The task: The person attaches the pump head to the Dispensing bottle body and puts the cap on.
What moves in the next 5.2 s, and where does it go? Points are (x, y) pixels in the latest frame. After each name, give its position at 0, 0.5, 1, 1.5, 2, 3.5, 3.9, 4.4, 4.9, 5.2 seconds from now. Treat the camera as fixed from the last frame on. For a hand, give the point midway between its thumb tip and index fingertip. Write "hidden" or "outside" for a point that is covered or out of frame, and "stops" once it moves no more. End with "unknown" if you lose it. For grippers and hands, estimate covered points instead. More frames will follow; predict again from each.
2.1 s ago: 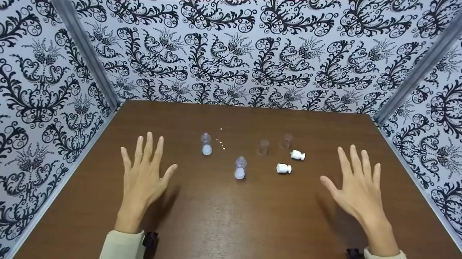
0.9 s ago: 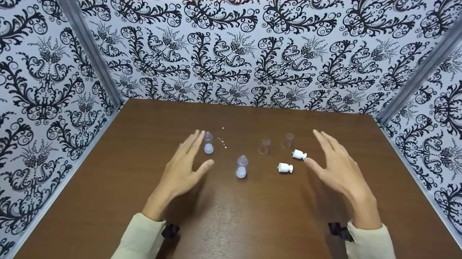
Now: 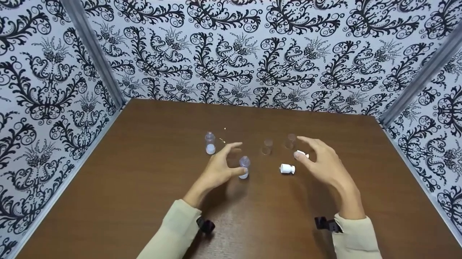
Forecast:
left hand: (246, 159) (250, 165) (250, 168) (249, 169) (250, 168) stops
right hand: (298, 147) (297, 150) (294, 152) (293, 153) (293, 155) (288, 165) (287, 168) (286, 171) (286, 174) (286, 176)

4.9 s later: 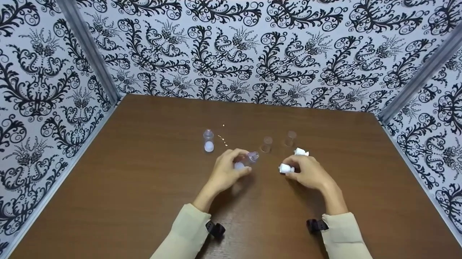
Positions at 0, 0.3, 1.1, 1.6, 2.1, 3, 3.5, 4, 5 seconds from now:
white pump head: (287, 169) (286, 171) (291, 159) (288, 154) (280, 151) (273, 153) (269, 155) (267, 156) (264, 157)
right hand: (286, 172) (286, 174) (290, 162) (286, 156) (278, 153) (271, 155) (267, 158) (266, 159) (263, 160)

